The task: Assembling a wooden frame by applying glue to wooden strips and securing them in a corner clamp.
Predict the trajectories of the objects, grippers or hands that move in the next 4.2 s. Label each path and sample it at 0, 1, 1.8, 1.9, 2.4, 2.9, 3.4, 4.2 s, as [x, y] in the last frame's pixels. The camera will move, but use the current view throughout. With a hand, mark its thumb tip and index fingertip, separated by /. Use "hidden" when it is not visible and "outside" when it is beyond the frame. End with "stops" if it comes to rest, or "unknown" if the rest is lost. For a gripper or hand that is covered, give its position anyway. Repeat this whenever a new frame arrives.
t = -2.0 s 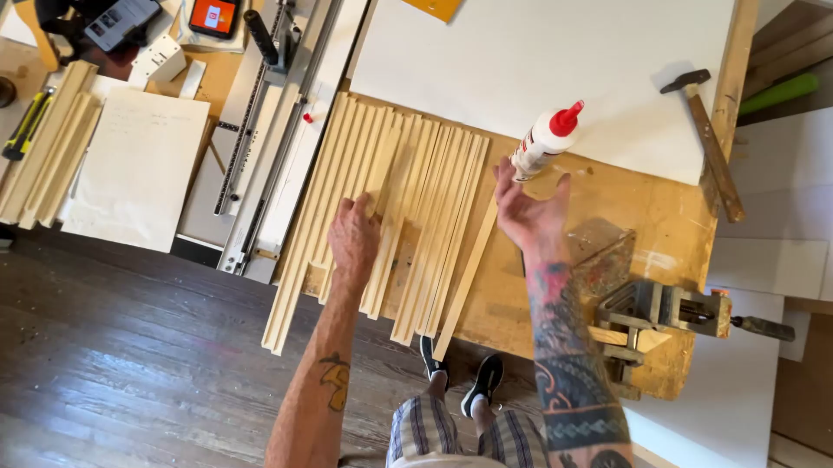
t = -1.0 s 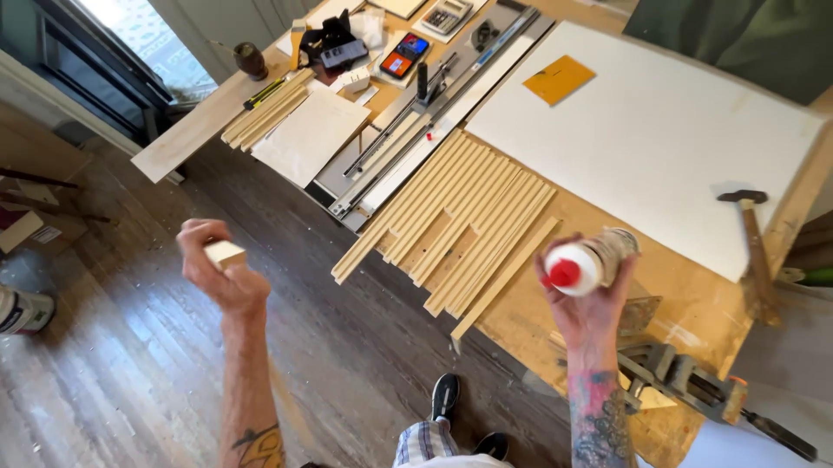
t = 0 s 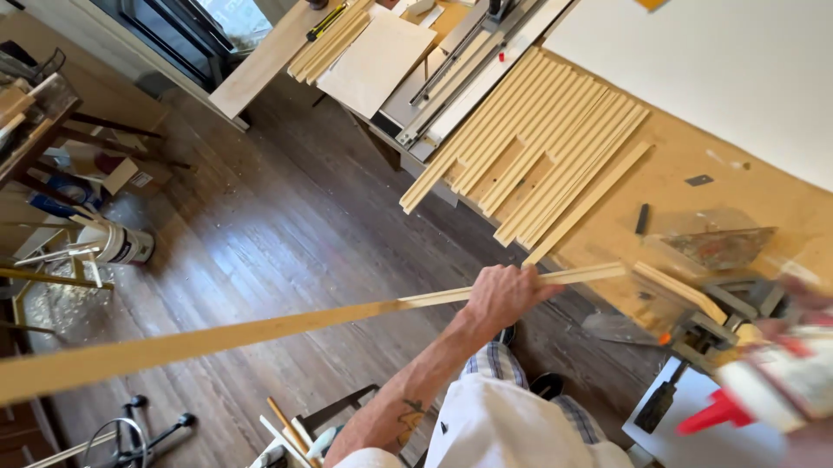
white glue bottle with red nozzle: [812, 308] [808, 364] outside outside [689, 145] [731, 136] stops
L-shaped wooden frame piece: [397, 306] [459, 208] [429, 140] [421, 139] [451, 177] [512, 161] [580, 141] [623, 186]
left hand: [562, 287]/[524, 288] [664, 220]/[638, 220] [415, 176]/[420, 137] [410, 180]/[418, 146] [442, 205]/[444, 176] [505, 169]/[516, 145] [560, 166]/[567, 144] [606, 221]/[624, 192]

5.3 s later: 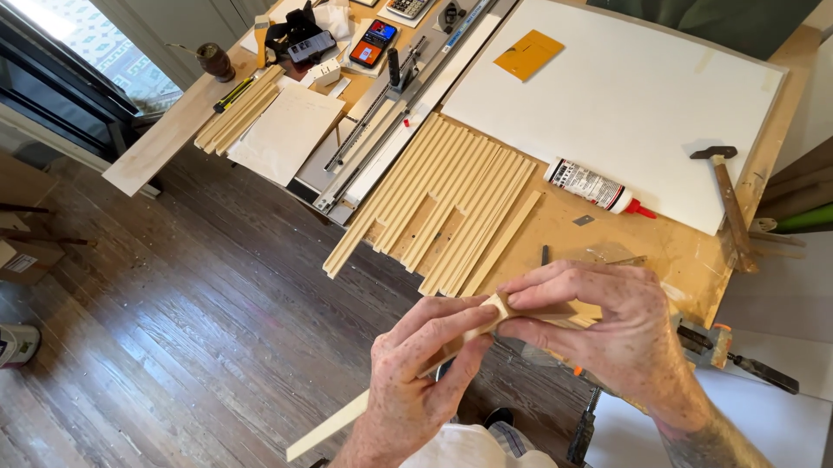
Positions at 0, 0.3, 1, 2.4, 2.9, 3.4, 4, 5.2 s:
white glue bottle with red nozzle: [594, 187] [594, 187] [594, 187] [594, 187] [596, 176] [624, 202] [730, 296] [660, 315]
L-shaped wooden frame piece: [497, 307] [494, 307] [520, 384] [413, 192] [256, 130] [206, 183] [213, 212] [255, 178]
left hand: [485, 336]/[494, 311] [487, 335]/[492, 309] [502, 403]/[513, 382] [341, 394]/[329, 365] [335, 237]/[341, 233] [325, 234]/[320, 223] [334, 253]/[334, 240] [366, 230]/[368, 219]
right hand: [497, 337]/[508, 309] [535, 282]/[514, 252] [587, 325]/[559, 325] [503, 212]/[516, 184] [602, 198]/[610, 167] [725, 234]/[750, 189] [740, 325]/[729, 243] [653, 339]/[607, 278]

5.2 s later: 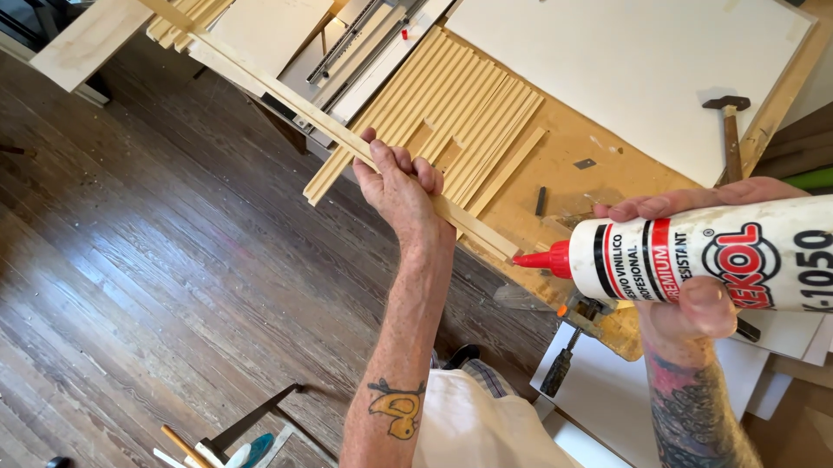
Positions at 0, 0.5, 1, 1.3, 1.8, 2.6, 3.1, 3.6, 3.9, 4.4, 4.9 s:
white glue bottle with red nozzle: [709, 256] [713, 266] [712, 269] [714, 266] [734, 192] [588, 144] [585, 134] stops
L-shaped wooden frame piece: [241, 62] [247, 56] [254, 56] [258, 54] [264, 58] [238, 87] [228, 39] [253, 29] [254, 28] [256, 36] [259, 35]
left hand: [373, 145]/[375, 133] [379, 142]/[377, 129] [383, 146]/[380, 129] [385, 145]/[382, 128] [377, 144]/[376, 133] [344, 156]/[338, 147] [357, 127]/[351, 113] [379, 131]/[373, 108] [382, 135]/[376, 112] [390, 138]/[374, 116] [384, 135]/[380, 113]
right hand: [696, 281]/[657, 213] [695, 293]/[653, 215] [682, 304]/[653, 222] [684, 300]/[646, 219] [576, 232]/[604, 161] [573, 144]/[574, 143] [517, 252]/[513, 216] [530, 302]/[522, 276] [546, 285]/[537, 258] [542, 298]/[525, 262] [555, 282]/[556, 253]

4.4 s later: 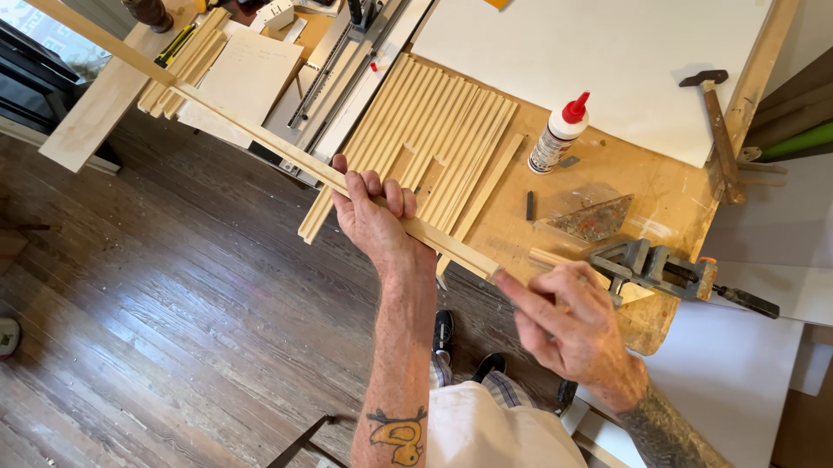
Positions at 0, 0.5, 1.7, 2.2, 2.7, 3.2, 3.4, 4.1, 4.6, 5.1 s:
L-shaped wooden frame piece: [211, 107] [211, 106] [206, 102] [209, 99] [394, 152] [489, 240] [503, 244] [500, 246] [499, 244] [517, 226]
left hand: [355, 176]/[337, 158] [347, 175]/[341, 155] [346, 171]/[340, 151] [347, 169]/[342, 152] [367, 279]/[390, 273] [403, 382]/[409, 368] [425, 370]/[436, 373] [423, 355]/[420, 369] [420, 350]/[421, 352] [503, 248]/[506, 242]
right hand: [524, 311]/[500, 278] [536, 293]/[527, 266] [526, 299]/[512, 277] [543, 297]/[533, 271] [543, 199]/[571, 138] [541, 244]/[607, 189] [527, 257]/[567, 220] [489, 283]/[497, 246] [493, 280]/[495, 243] [499, 291]/[503, 267]

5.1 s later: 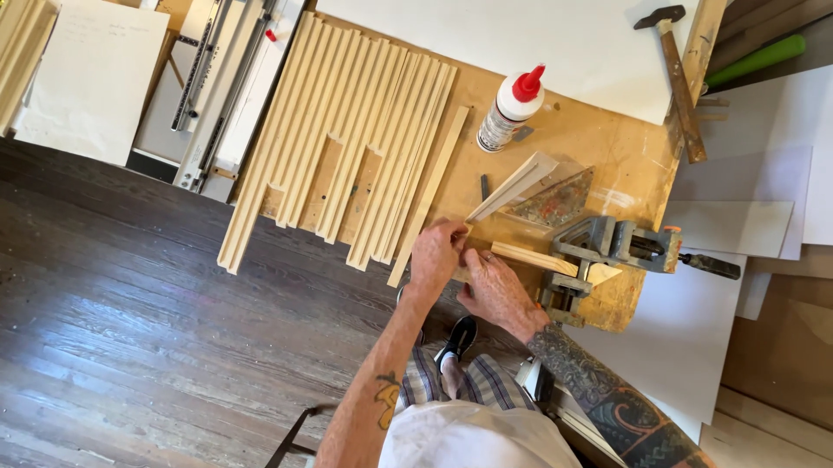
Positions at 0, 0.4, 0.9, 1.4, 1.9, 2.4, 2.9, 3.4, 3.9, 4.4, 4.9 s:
L-shaped wooden frame piece: [475, 217] [479, 212] [487, 210] [488, 211] [489, 209] [476, 205] [516, 190] [519, 191] stops
left hand: [463, 242]/[466, 234] [462, 235]/[466, 206] [465, 235]/[474, 214] [471, 240]/[473, 218] [471, 236]/[473, 219] [520, 219]/[488, 181] [522, 199]/[505, 174] stops
right hand: [466, 293]/[466, 267] [461, 294]/[468, 273] [594, 220]/[597, 174] [577, 200]/[553, 152] [532, 188]/[568, 108] [526, 181]/[562, 103] [540, 212]/[554, 154] [547, 238]/[558, 157] [530, 271]/[536, 175] [542, 264]/[549, 152] [557, 267]/[566, 161]

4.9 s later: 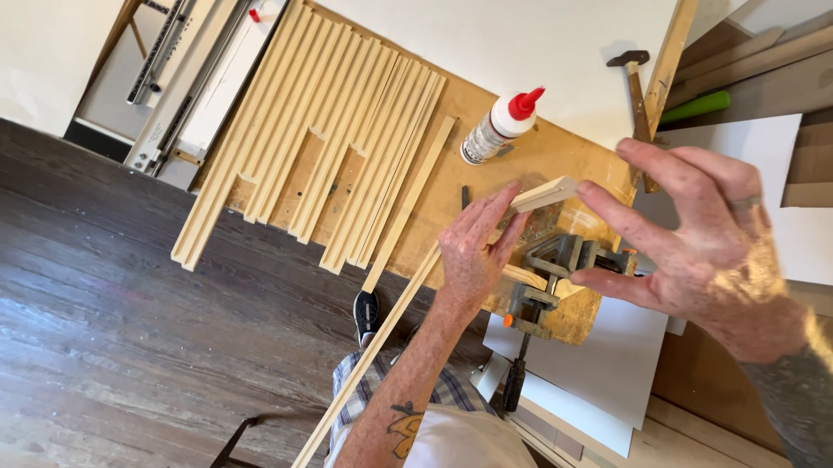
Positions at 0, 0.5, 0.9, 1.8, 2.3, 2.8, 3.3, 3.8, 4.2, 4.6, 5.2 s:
L-shaped wooden frame piece: [525, 202] [525, 200] [525, 200] [461, 227] [441, 227] [769, 145] outside [804, 113] [704, 86] [640, 95] [626, 101]
hammer with wooden handle: [638, 107] [638, 107] [638, 107] [638, 107] [638, 107] [638, 107] [648, 116] [591, 121] [558, 69] [505, 59] [616, 35]
left hand: [525, 213]/[515, 185] [524, 212]/[515, 184] [525, 211]/[517, 183] [449, 299]/[421, 261] [385, 351]/[375, 329] [718, 247]/[720, 216] [648, 181]/[680, 159] [605, 178]/[607, 173] [540, 117]/[545, 118] [513, 118]/[509, 122] [526, 117]/[525, 100]
right hand: [567, 277]/[586, 175] [548, 289]/[562, 187] [557, 288]/[570, 179] [469, 232]/[499, 171] [462, 237]/[500, 168] [596, 338]/[652, 286] [743, 284]/[791, 259] [729, 244]/[761, 227] [647, 197]/[679, 188] [598, 195]/[633, 181] [601, 201]/[625, 191]

